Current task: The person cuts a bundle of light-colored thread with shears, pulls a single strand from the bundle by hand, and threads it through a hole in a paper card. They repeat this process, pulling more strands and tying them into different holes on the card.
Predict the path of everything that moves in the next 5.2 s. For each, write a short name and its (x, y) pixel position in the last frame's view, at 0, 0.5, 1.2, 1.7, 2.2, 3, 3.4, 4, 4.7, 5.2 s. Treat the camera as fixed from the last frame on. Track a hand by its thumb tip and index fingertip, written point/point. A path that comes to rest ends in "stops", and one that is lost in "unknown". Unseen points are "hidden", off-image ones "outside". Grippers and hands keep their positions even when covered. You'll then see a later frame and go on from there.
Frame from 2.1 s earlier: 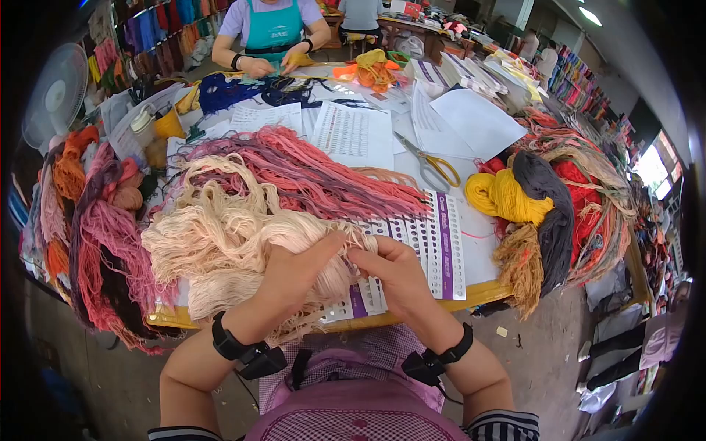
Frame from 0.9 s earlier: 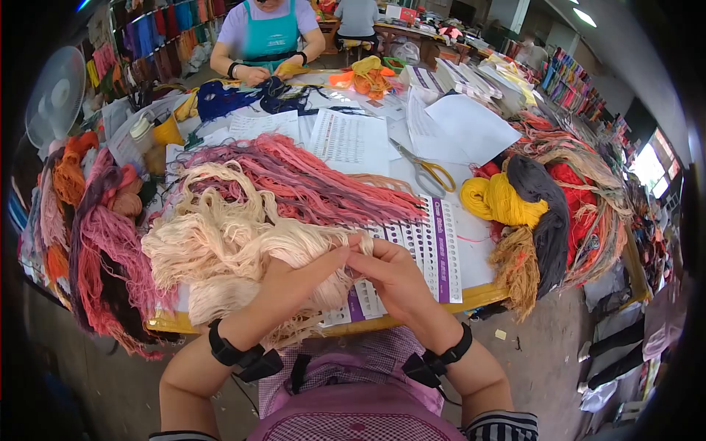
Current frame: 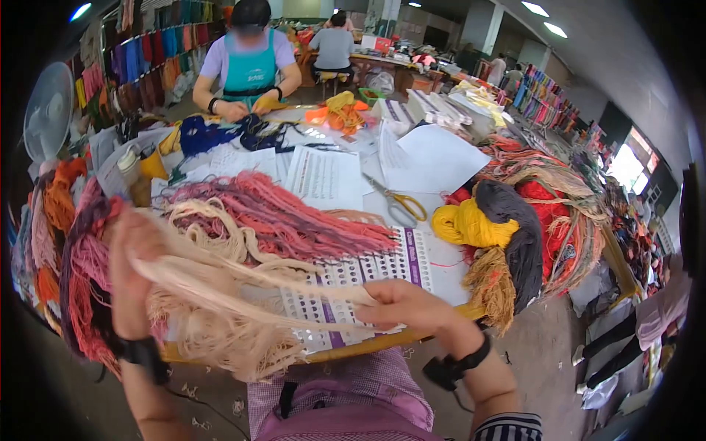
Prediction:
large cream thread bundle: (199, 303) (152, 298) (159, 276) (233, 271) (233, 269) (230, 259) (236, 255) (231, 251) (239, 257) (237, 262)
small cream thread hank: (270, 295) (329, 248) (477, 282) (440, 286) (429, 283) (423, 288) (428, 288) (315, 247) (338, 259) (340, 265)
white and purple perforated card: (359, 276) (359, 276) (359, 276) (359, 276) (342, 293) (330, 297) (330, 299) (328, 308) stops
left hand: (127, 205)/(128, 227) (41, 242)/(43, 253) (159, 191)/(173, 181) (334, 266)/(337, 277) (340, 260)/(341, 266) (310, 251)/(307, 251) (319, 254)/(318, 254) (283, 247)/(290, 243) (334, 248)/(329, 267) (324, 269)/(321, 263)
right hand: (369, 298)/(352, 294) (534, 184)/(533, 188) (505, 189)/(503, 193) (344, 263)/(350, 265) (349, 270)/(350, 271) (346, 273)/(351, 266) (349, 274)/(348, 270) (349, 258)/(356, 261) (341, 260)/(336, 256) (337, 267)/(339, 264)

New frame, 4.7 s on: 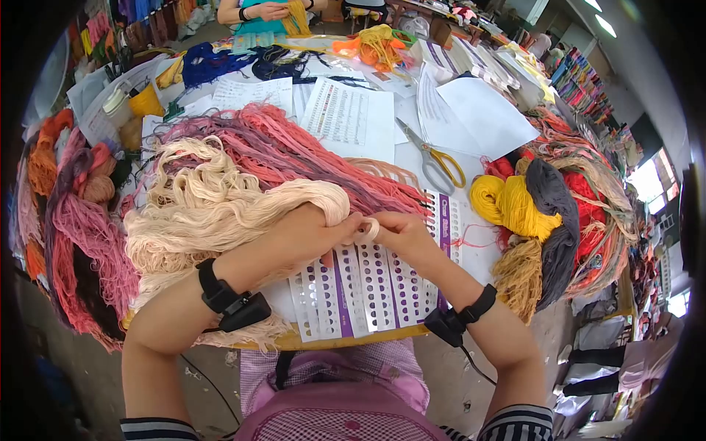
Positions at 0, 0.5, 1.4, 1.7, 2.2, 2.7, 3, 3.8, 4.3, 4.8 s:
large cream thread bundle: (232, 220) (231, 223) (205, 214) (225, 241) (227, 247) (230, 242) (218, 241) (245, 224) (238, 218) (246, 216)
small cream thread hank: (362, 229) (362, 236) (318, 233) hidden hidden hidden (304, 240) stops
single cream thread strand: hidden hidden hidden hidden (360, 267) (353, 249) (378, 243) (447, 255) (388, 242) (383, 236)
white and purple perforated card: (340, 289) (340, 289) (340, 289) (340, 289) (340, 289) (340, 289) (340, 289) (340, 289) (386, 287) (385, 294)
left hand: (359, 218)/(348, 237) (342, 239)/(338, 229) (288, 170)/(326, 182) (326, 210)/(377, 214) (365, 265)/(371, 256) (353, 246)/(359, 244) (176, 153)/(212, 139) (369, 243)/(370, 253) (376, 233)/(373, 238) (377, 233)/(378, 244)
right hand: (365, 231)/(359, 223) (358, 239)/(361, 233) (348, 247)/(355, 232) (353, 266)/(346, 265) (374, 270)/(360, 273) (365, 259)/(359, 262) (473, 250)/(470, 252) (388, 245)/(387, 242) (380, 250)/(383, 238) (370, 260)/(386, 229)

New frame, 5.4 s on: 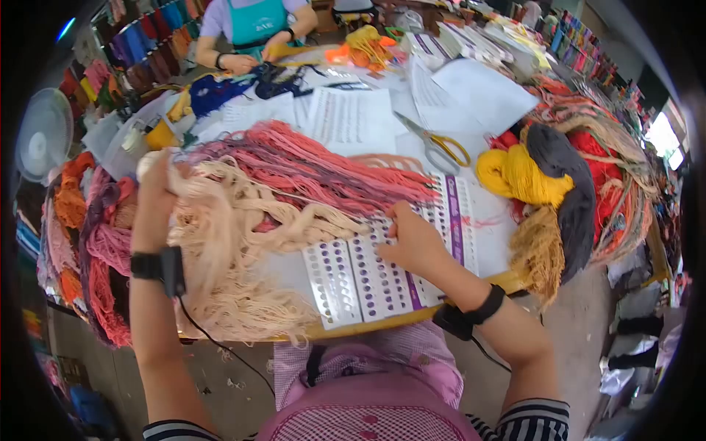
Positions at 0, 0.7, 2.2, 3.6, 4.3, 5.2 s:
large cream thread bundle: (204, 232) (247, 225) (267, 223) (238, 231) (242, 220) (248, 233)
single cream thread strand: hidden (361, 224) (408, 211) (311, 185) hidden hidden
left hand: (175, 146)/(180, 147) (343, 226)/(362, 205) (391, 215)/(394, 226) (220, 131)/(220, 139) (274, 135)/(322, 138) (357, 206)/(380, 202)
right hand: (383, 248)/(393, 217) (369, 223)/(363, 230) (415, 220)/(416, 221) (398, 242)/(410, 217) (529, 217)/(530, 209) (417, 222)/(409, 223)

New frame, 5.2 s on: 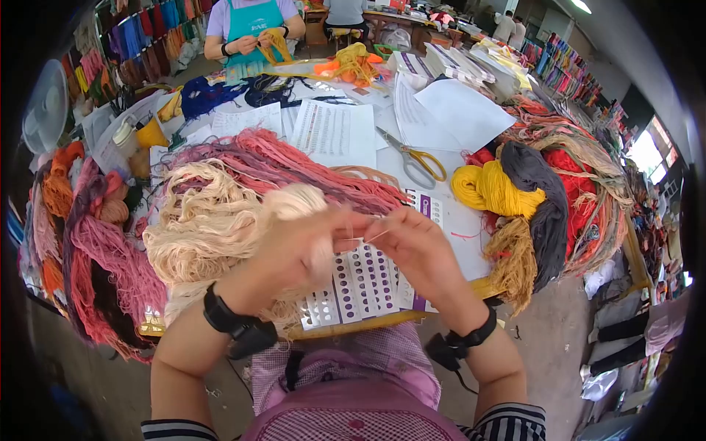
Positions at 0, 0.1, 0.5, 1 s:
large cream thread bundle: (237, 229) (234, 232) (239, 234) (265, 225)
single cream thread strand: (366, 236) (385, 216) (535, 237) (509, 246)
left hand: (340, 209)/(361, 207) (284, 182)/(306, 182) (231, 132)/(254, 132) (382, 225)/(384, 237)
right hand: (394, 224)/(386, 225) (469, 217)/(461, 215) (604, 193)/(597, 191) (399, 229)/(401, 228)

